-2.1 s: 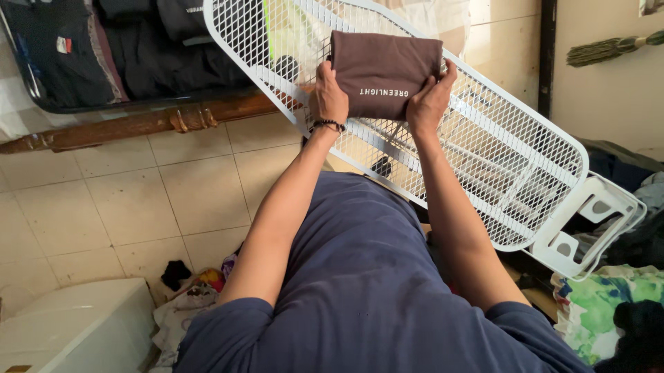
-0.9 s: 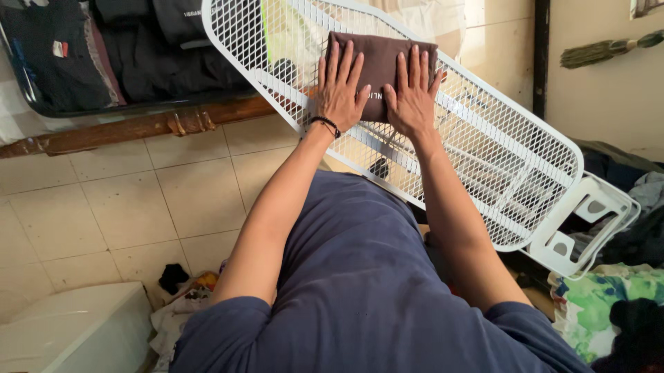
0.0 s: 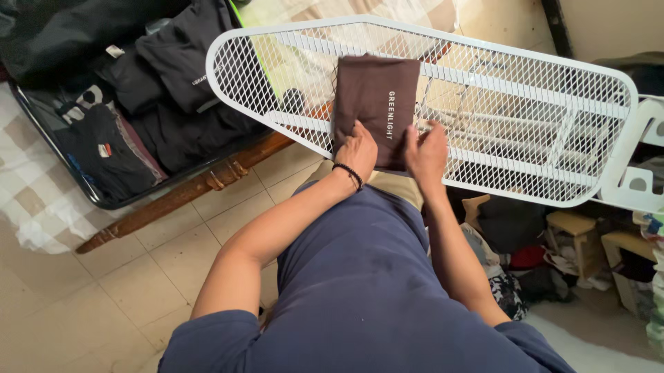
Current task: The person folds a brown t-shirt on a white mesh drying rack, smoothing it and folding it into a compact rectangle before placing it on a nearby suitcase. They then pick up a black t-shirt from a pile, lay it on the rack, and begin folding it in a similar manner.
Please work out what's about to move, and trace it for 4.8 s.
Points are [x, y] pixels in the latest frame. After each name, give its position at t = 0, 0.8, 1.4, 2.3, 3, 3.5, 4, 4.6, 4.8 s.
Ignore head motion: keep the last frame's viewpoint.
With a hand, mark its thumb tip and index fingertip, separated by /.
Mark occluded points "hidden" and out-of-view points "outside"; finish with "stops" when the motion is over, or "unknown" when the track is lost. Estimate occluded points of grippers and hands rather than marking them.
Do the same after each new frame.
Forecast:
brown GREENLIGHT t-shirt: [377, 110] [382, 131] [340, 173] [222, 171] [219, 120] [233, 119] [210, 118] [215, 131] [217, 129]
left hand: [362, 141]/[355, 120] [350, 112]/[328, 97] [314, 154]/[300, 142] [240, 162]/[247, 171] [228, 131]/[233, 143] [236, 137]/[232, 138] [244, 139]/[218, 116] [266, 167]/[242, 129] [263, 162]/[235, 123]
right hand: [412, 128]/[430, 119] [404, 122]/[433, 104] [394, 140]/[400, 117] [303, 133]/[300, 126] [289, 104]/[294, 102] [297, 112]/[304, 105] [284, 120]/[296, 104] [286, 157]/[269, 123] [284, 154]/[270, 120]

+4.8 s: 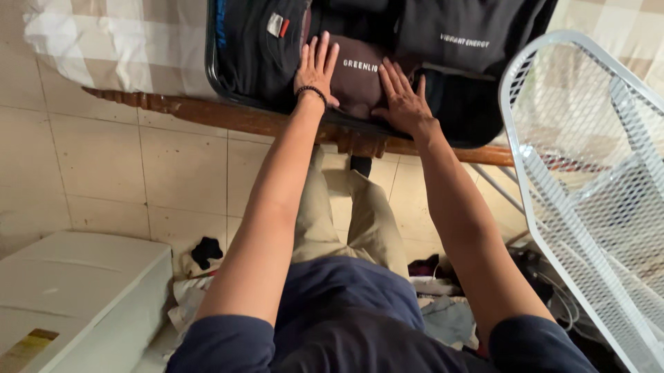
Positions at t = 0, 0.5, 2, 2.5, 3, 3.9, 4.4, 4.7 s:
brown GREENLIGHT t-shirt: [359, 78] [416, 88] [416, 88] [416, 88] hidden hidden hidden hidden
left hand: [337, 102]/[334, 39] [336, 148]/[335, 129] [648, 216]/[651, 214] outside outside outside outside outside
right hand: [374, 115]/[382, 66] [406, 146]/[418, 126] [638, 263]/[651, 248] outside outside outside outside outside

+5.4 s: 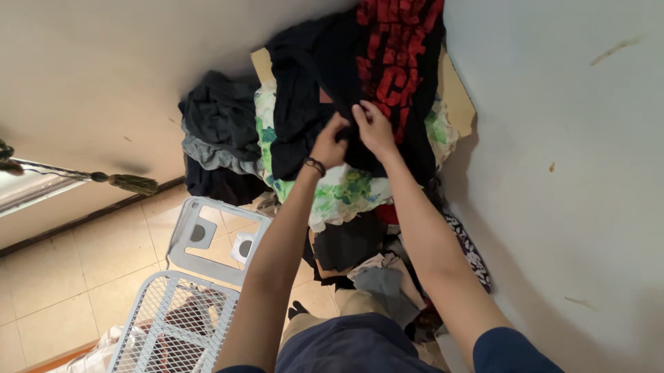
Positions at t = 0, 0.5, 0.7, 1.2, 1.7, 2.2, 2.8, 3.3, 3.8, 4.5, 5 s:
black t-shirt with red print: [392, 67] [393, 59] [393, 62] [393, 73] [395, 86] [394, 96] [371, 91] [366, 78] [338, 111] [338, 130] [310, 157]
left hand: [344, 139]/[347, 122] [340, 162]/[343, 131] [334, 149]/[335, 123] [350, 126]/[346, 117] [343, 82]/[337, 90] [361, 167]/[350, 165] [348, 114]/[351, 101] [320, 69]/[323, 36] [308, 100]/[314, 93] [285, 109]/[285, 125] [265, 159]/[258, 152]
right hand: [356, 109]/[364, 104] [377, 100]/[370, 94] [398, 95]/[387, 91] [364, 116]/[362, 110] [351, 146]/[351, 140] [405, 92]/[394, 89] [381, 138]/[374, 132] [377, 107]/[387, 92] [297, 182]/[282, 161] [383, 110]/[381, 122] [294, 245]/[281, 238]

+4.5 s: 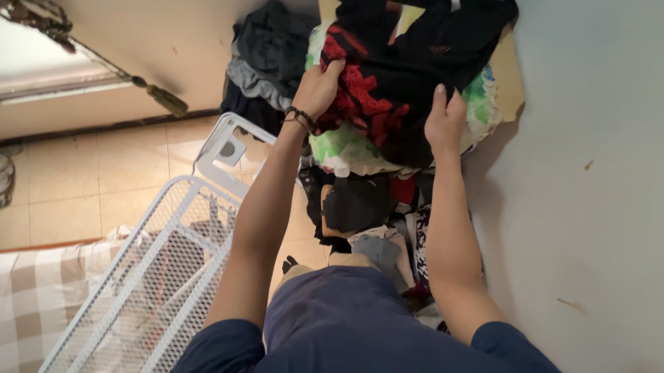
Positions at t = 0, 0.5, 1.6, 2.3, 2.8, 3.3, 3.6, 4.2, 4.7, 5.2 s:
black t-shirt with red print: [389, 93] [351, 117] [300, 213] [256, 241] [265, 278] [247, 270] [247, 276] [254, 272] [253, 306] [245, 303]
left hand: [340, 58]/[333, 77] [302, 109]/[298, 101] [288, 235]/[254, 193] [218, 240]/[229, 235] [243, 284]/[202, 274] [199, 347]/[195, 344] [209, 367]/[207, 366] [257, 268]/[249, 243] [264, 297]/[259, 282] [223, 347]/[213, 343]
right hand: [441, 83]/[434, 96] [319, 197]/[309, 187] [284, 206]/[272, 186] [285, 226]/[284, 210] [264, 243]/[258, 240] [268, 188]/[270, 191] [271, 201]/[280, 188] [309, 259]/[296, 239] [302, 281]/[295, 254] [273, 234]/[257, 232]

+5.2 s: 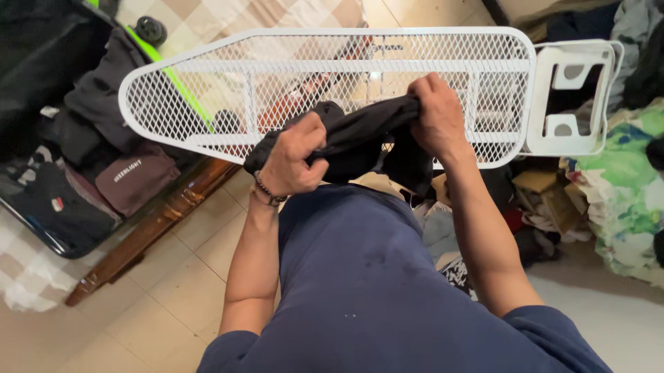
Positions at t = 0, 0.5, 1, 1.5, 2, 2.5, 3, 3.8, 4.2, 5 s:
black t-shirt with red print: [353, 140] [359, 115] [369, 127] [359, 118] [361, 103] [358, 107] [347, 105] [339, 122] [327, 124] [328, 127]
left hand: [317, 156]/[316, 146] [280, 136]/[282, 123] [325, 96]/[316, 78] [359, 150]/[355, 121] [338, 132]/[343, 101] [341, 122]/[344, 114] [279, 128]/[242, 110] [272, 134]/[251, 126] [249, 155]/[244, 140] [234, 162]/[228, 159]
right hand: [414, 108]/[411, 93] [464, 107]/[450, 84] [463, 96]/[465, 93] [374, 138]/[391, 107] [379, 122]/[386, 95] [408, 130]/[405, 123] [326, 106]/[322, 66] [309, 73]/[293, 64] [304, 66]/[289, 54] [277, 60]/[285, 53]

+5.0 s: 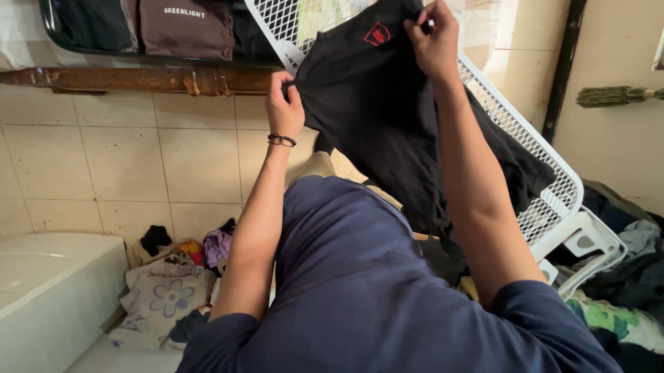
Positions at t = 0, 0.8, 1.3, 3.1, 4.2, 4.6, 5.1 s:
black t-shirt with red print: [405, 119] [422, 126] [410, 121] [389, 87] [386, 89] [380, 96] [379, 96]
left hand: [291, 84]/[288, 77] [361, 26]/[354, 26] [368, 55]/[355, 38] outside [301, 2]/outside outside [327, 85]/[328, 36]
right hand: [407, 22]/[422, 23] [386, 51]/[398, 29] [407, 40]/[403, 45] [440, 30]/[460, 6] [349, 48]/[349, 15] [339, 47]/outside [329, 83]/[361, 40]

